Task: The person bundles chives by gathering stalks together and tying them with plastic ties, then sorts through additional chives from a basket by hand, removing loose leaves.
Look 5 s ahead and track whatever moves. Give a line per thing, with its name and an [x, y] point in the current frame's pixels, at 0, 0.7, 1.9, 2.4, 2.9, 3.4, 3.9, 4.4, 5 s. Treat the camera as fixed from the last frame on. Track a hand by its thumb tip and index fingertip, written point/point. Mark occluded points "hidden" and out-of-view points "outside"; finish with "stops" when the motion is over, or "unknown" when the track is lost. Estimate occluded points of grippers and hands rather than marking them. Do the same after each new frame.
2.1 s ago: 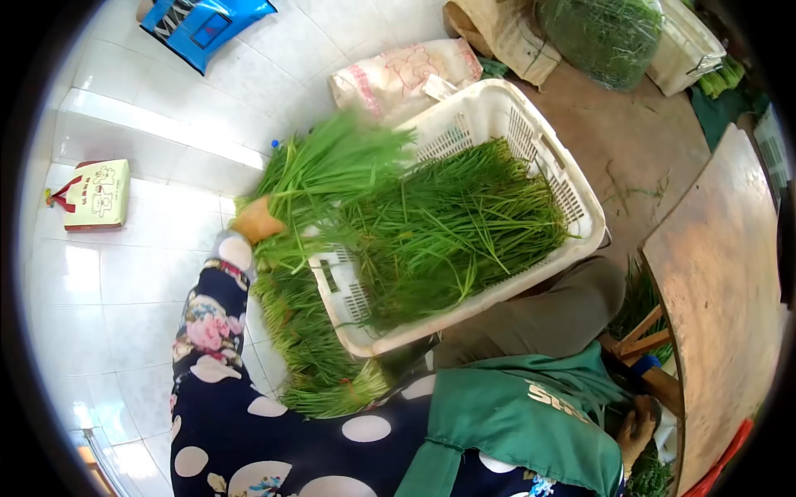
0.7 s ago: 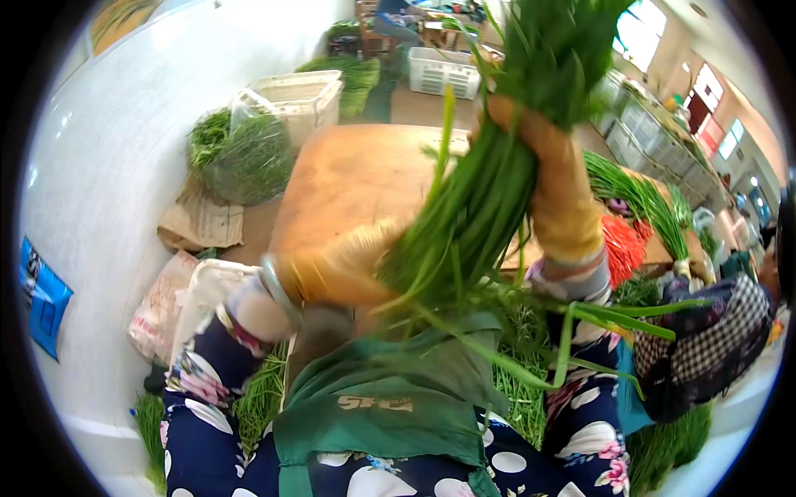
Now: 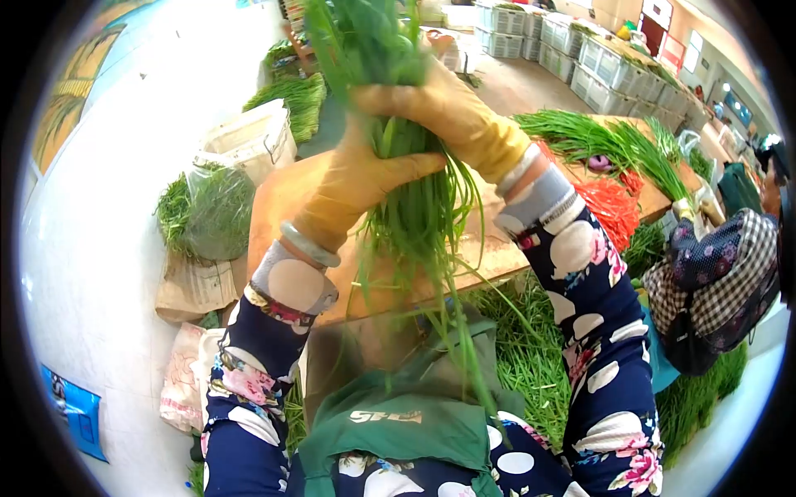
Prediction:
bunch of green chives: [400, 155] [351, 167] [381, 197] [362, 219] [403, 232] [354, 240] [398, 268] [361, 277] [378, 291]
left hand: [434, 167]/[402, 106] [326, 105]/[332, 84] [297, 136]/[322, 90] [289, 146]/[301, 122] [292, 154]/[320, 105] [266, 171]/[284, 129] [297, 258]/[301, 185] [258, 201]/[263, 186] [284, 219]/[293, 196]
right hand: [356, 107]/[348, 73] [484, 296]/[491, 216] [462, 289]/[484, 250] [487, 369]/[489, 360] [467, 312]/[483, 272] [518, 362]/[519, 356] [450, 311]/[435, 296] [529, 371]/[535, 358] [444, 313]/[435, 294]

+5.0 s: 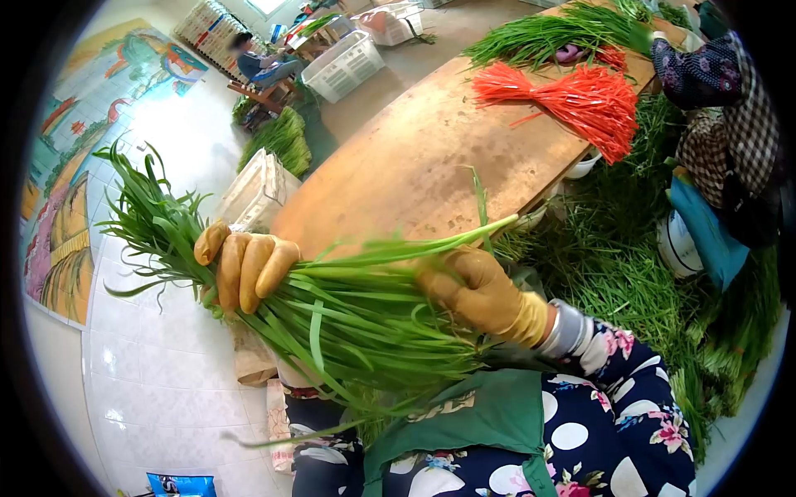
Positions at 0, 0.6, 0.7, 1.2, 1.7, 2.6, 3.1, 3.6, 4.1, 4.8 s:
bunch of green chives: [326, 304] [340, 285] [346, 275] [358, 263] [371, 259] [378, 250] [359, 248] [374, 245] stops
left hand: [211, 283]/[204, 264] [232, 244]/[235, 204] [236, 230]/[243, 186] [298, 222]/[304, 216] [317, 227]/[325, 225] [328, 218]/[330, 221] [312, 221]/[320, 221] [321, 219]/[328, 219] [324, 220]/[332, 224] [328, 218]/[333, 221]
right hand: [423, 294]/[417, 276] [592, 302]/[593, 281] [547, 263]/[536, 227] [465, 270]/[412, 299] [540, 343]/[538, 364] [478, 267]/[468, 248] [392, 243]/[386, 230] [601, 271]/[594, 264] [418, 267]/[424, 248] [415, 229]/[423, 227]

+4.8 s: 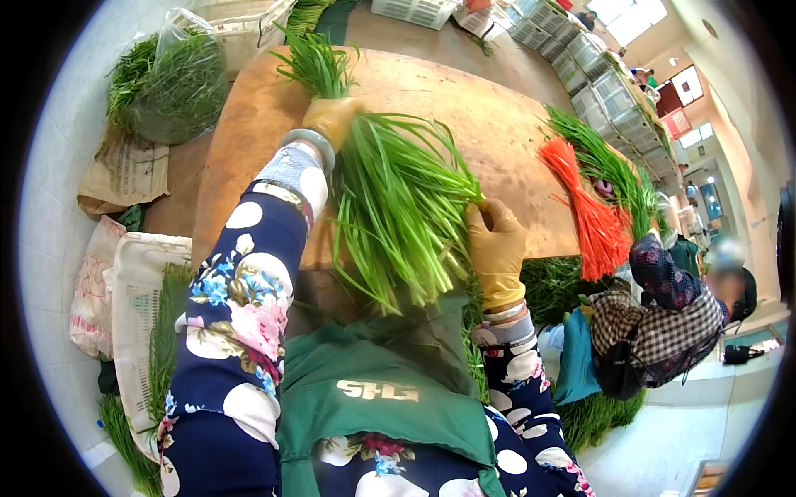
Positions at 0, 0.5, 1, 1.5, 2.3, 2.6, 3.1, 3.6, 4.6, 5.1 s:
bunch of green chives: [379, 176] [388, 180] [385, 178] [382, 183] [385, 187] [384, 184] [387, 181] [394, 184] [394, 184] [386, 179]
right hand: [471, 208]/[473, 211] [516, 311]/[530, 292] [470, 197]/[474, 185] [480, 204]/[480, 195] [491, 264]/[494, 270] [467, 225]/[479, 240] [471, 219]/[483, 224] [520, 335]/[524, 321] [511, 317]/[518, 316] [467, 231]/[469, 218]

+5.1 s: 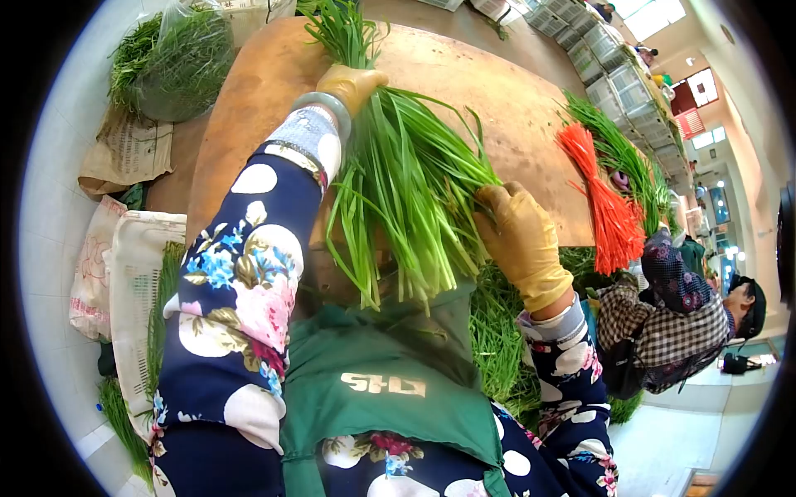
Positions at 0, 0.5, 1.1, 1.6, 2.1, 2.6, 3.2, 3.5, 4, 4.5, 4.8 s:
bunch of green chives: [396, 155] [402, 160] [396, 150] [395, 152] [392, 154] [381, 143] [388, 153] [384, 152] [391, 164] stops
left hand: [383, 80]/[362, 83] [386, 77]/[362, 84] [386, 77]/[363, 85] [384, 76]/[366, 85] [380, 73]/[366, 85] [379, 62]/[388, 69] [378, 76]/[383, 86] [379, 75]/[383, 84] [387, 83]/[392, 97] stops
right hand: [482, 214]/[484, 200] [513, 286]/[517, 287] [469, 225]/[459, 204] [489, 250]/[489, 249] [492, 262]/[485, 241] [461, 197]/[466, 188] [525, 322]/[522, 309] [461, 233]/[472, 234] [476, 270]/[483, 277] [499, 288]/[511, 302] [465, 248]/[472, 271]

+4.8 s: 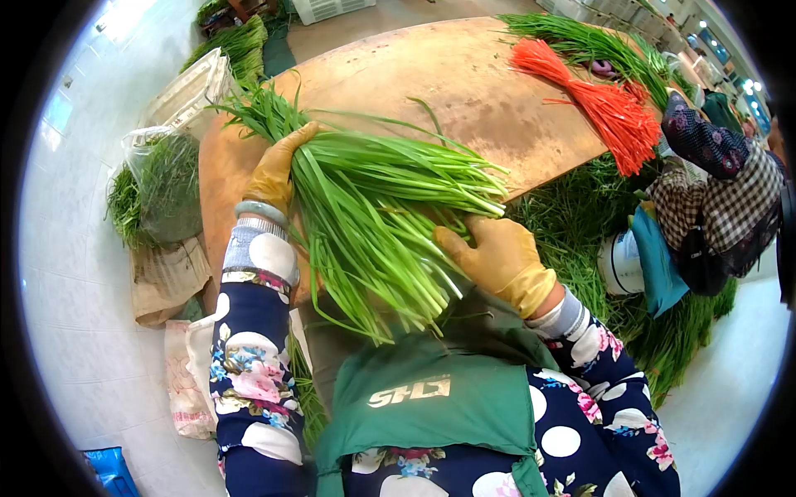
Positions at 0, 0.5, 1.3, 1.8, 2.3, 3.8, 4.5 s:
bunch of green chives: [354, 189] [360, 187] [355, 188] [345, 190] [330, 186] [368, 183] [387, 164]
left hand: [312, 125]/[320, 131] [314, 125]/[325, 132] [319, 118]/[325, 124] [295, 123]/[302, 121] [300, 128]/[302, 127] [307, 87]/[313, 90] [331, 109]/[337, 119]
right hand: [445, 232]/[472, 246] [550, 287]/[560, 293] [440, 271]/[442, 263] [595, 343]/[598, 330] [563, 326]/[558, 315] [598, 293]/[605, 274] [545, 252]/[557, 283]

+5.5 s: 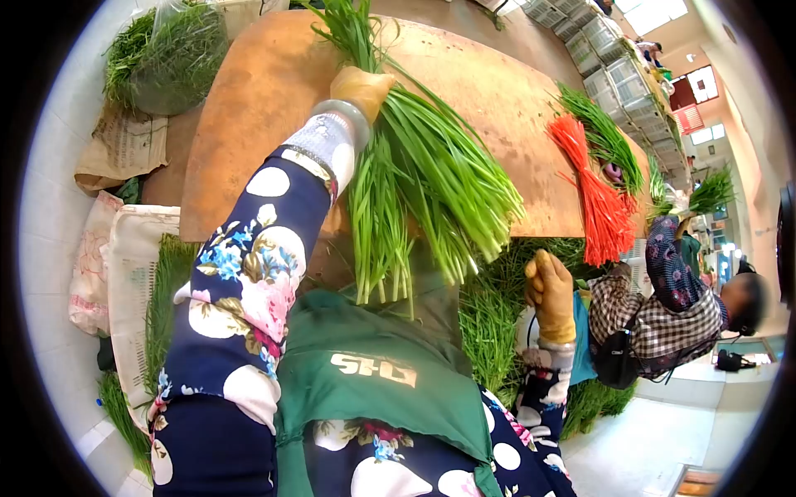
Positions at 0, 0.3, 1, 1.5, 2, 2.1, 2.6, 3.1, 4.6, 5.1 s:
bunch of green chives: [410, 149] [408, 147] [394, 150] [391, 151] [387, 154] stops
left hand: [394, 76]/[368, 86] [390, 77]/[366, 87] [379, 76]/[358, 86] [376, 76]/[355, 86] [373, 79]/[356, 85] [375, 78]/[355, 84] [372, 77]/[358, 86] [371, 78]/[359, 86] [379, 78]/[361, 90] [385, 79]/[372, 91]
right hand: [540, 251]/[528, 269] [444, 278]/[461, 267] [423, 254]/[426, 253] [458, 332]/[469, 333] [415, 270]/[421, 268] [419, 273]/[419, 278] [432, 303]/[431, 288] [444, 315]/[438, 321] [403, 261]/[379, 287] [422, 326]/[430, 298]

